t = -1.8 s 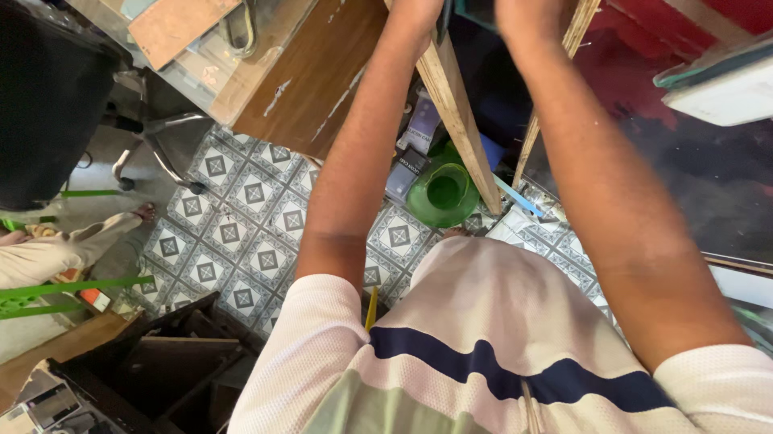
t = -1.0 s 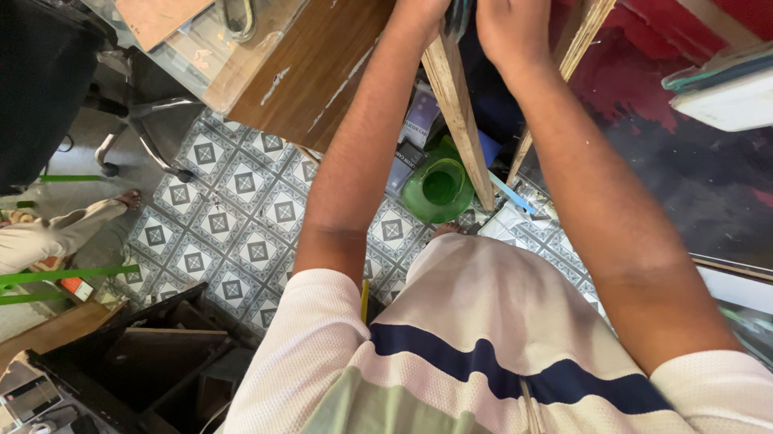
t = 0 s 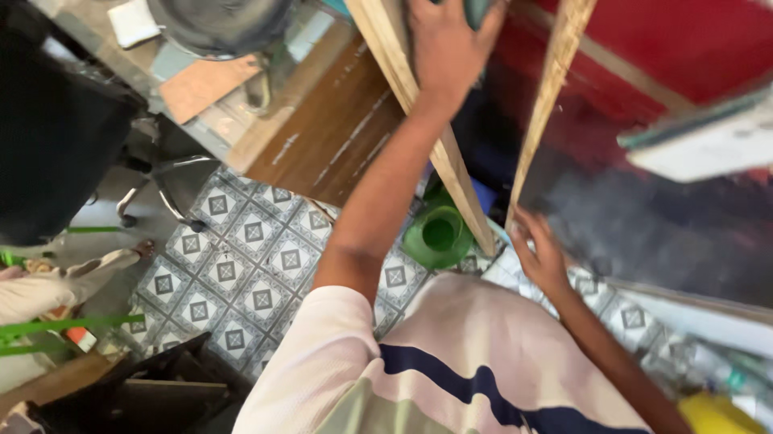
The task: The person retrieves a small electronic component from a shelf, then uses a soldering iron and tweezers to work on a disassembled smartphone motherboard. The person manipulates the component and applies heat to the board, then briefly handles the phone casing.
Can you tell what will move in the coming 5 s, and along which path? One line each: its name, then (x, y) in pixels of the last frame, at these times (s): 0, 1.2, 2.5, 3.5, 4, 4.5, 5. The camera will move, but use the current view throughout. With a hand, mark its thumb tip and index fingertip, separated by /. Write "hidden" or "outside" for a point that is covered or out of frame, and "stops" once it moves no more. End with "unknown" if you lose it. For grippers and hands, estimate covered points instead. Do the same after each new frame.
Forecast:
packaged blue-grey silicone phone case: hidden hidden hidden (531, 292) (522, 306) (626, 364) (715, 353)
left hand: outside outside (525, 308)/(531, 289) (513, 296)/(515, 293) (514, 317)/(516, 320) (690, 344)/(710, 337) outside
right hand: (512, 231)/(516, 206) (493, 262)/(485, 246) (545, 318)/(547, 305) (517, 305)/(511, 302) (510, 333)/(497, 332) (598, 382)/(599, 376) (682, 380)/(698, 372)

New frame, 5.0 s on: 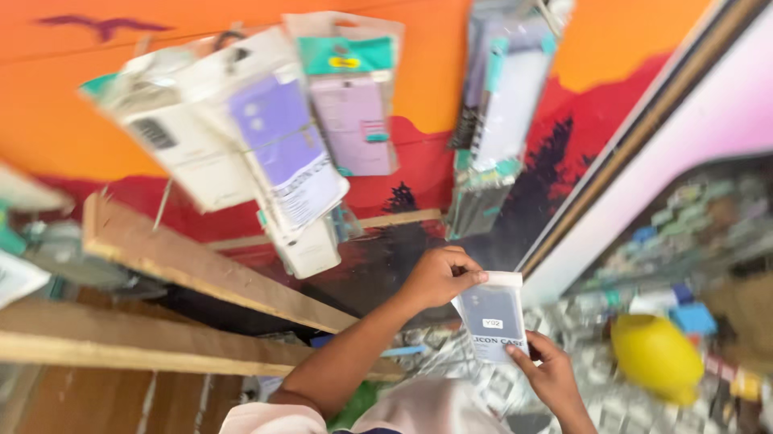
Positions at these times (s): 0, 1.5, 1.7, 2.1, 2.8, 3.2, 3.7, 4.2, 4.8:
packaged blue-grey silicone phone case: (493, 317) (478, 108) (482, 115) (402, 149) hidden hidden hidden hidden hidden
right hand: (511, 349)/(513, 335) (514, 119)/(513, 110) (514, 151)/(522, 133) (595, 348)/(570, 331) outside outside outside outside outside

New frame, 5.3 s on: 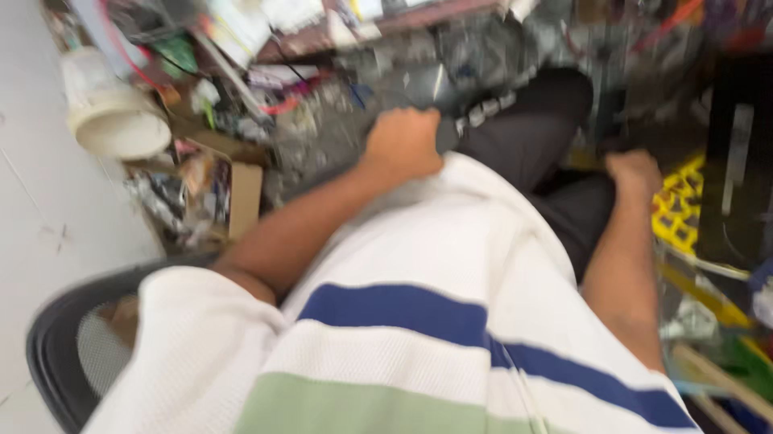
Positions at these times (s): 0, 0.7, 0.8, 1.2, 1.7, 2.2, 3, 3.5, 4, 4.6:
black office chair: (205, 277) (241, 180) stops
left hand: (434, 154)/(426, 133) (408, 148)/(387, 110) (425, 134)/(418, 86) (427, 119)/(421, 100) (469, 149)/(475, 129) (510, 63)/(525, 56) (495, 151)/(494, 150) (498, 128)/(503, 123) (484, 104)/(483, 94) (438, 80)/(441, 68)
right hand: (579, 160)/(609, 168) (599, 86)/(649, 79) (581, 71)/(623, 67) (489, 139)/(492, 141) (448, 49)/(456, 38) (455, 117)/(462, 101) (629, 212)/(646, 209) (631, 179)/(647, 163) (577, 103)/(613, 78) (432, 70)/(429, 32)

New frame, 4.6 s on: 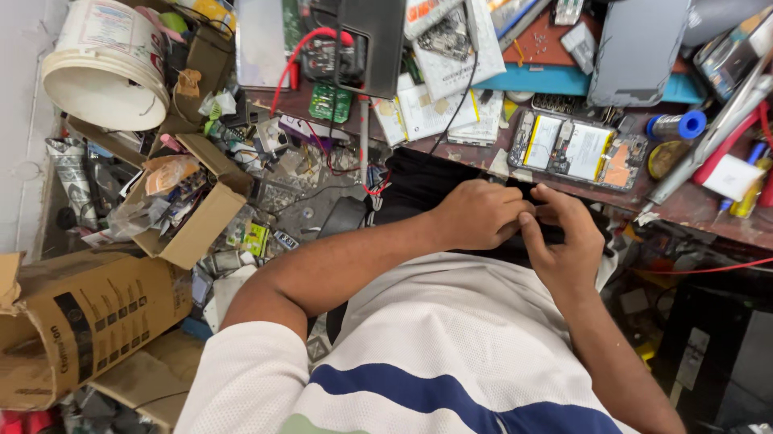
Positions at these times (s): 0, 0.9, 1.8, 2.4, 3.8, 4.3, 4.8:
black speaker module with square metal plate: hidden hidden hidden (584, 211) (577, 238) (568, 245) (570, 245)
left hand: (523, 224)/(529, 215) (528, 174)/(542, 152) (522, 170)/(528, 163) (542, 211)/(553, 183) (532, 219)/(549, 203) (535, 225)/(548, 213) (534, 225)/(552, 216)
right hand: (525, 215)/(541, 189) (443, 269)/(438, 262) (660, 164)/(666, 156) (648, 224)/(636, 234) (632, 266)/(631, 261) (611, 259)/(614, 265) (618, 262)/(622, 265)

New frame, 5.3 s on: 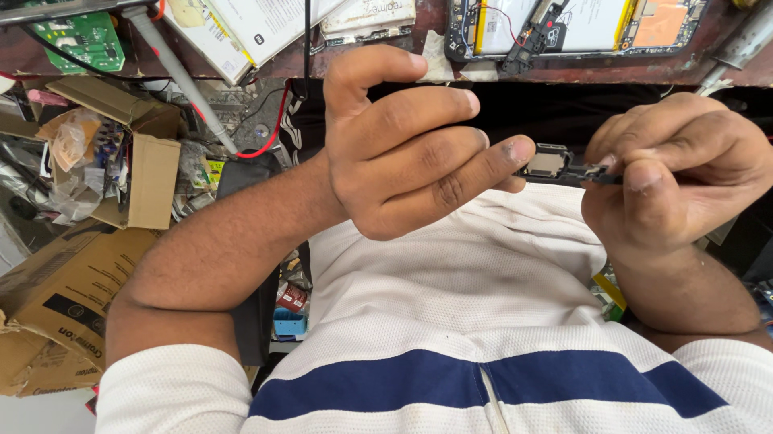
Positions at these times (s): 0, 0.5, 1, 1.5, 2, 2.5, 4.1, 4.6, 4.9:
black speaker module with square metal plate: (566, 169) (565, 167) (564, 148) (564, 147) (565, 143) (521, 128) hidden hidden hidden
left hand: (501, 164)/(527, 147) (500, 165)/(525, 149) (501, 150)/(529, 126) (499, 152)/(525, 126) (500, 146)/(520, 120) (492, 116)/(514, 85) (503, 45)/(502, 19) (499, 24)/outside (494, 21)/(499, 6)
right hand: (642, 168)/(647, 167) (641, 165)/(644, 162) (644, 152)/(661, 139) (640, 147)/(661, 133) (648, 143)/(657, 133) (542, 157)/(557, 132) unknown

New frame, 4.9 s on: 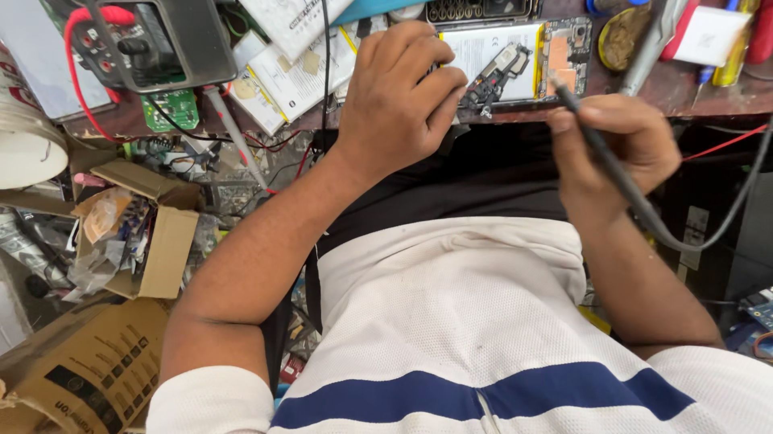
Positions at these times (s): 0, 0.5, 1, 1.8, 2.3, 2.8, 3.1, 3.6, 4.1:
black speaker module with oblong silver plate: (495, 75) (495, 75) (474, 65) (476, 72) (475, 75) (478, 81) (467, 76) (470, 73) (453, 66)
black corded soldering iron: (608, 159) (558, 149) (556, 150) (556, 150) (557, 150) (583, 150) (616, 113) (558, 106) (570, 108)
left hand: (455, 90)/(456, 79) (445, 89)/(448, 85) (441, 108)/(444, 101) (437, 105)/(447, 101) (440, 101)/(452, 95) (439, 105)/(444, 99) (439, 105)/(443, 100) (443, 113)/(447, 107) (440, 103)/(441, 99)
right hand: (569, 107)/(595, 96) (516, 112)/(531, 106) (514, 118)/(526, 115) (513, 120)/(528, 113) (513, 119)/(525, 112) (542, 117)/(562, 104) (566, 80)/(579, 80) (521, 64)/(524, 78) (520, 70)/(531, 77)

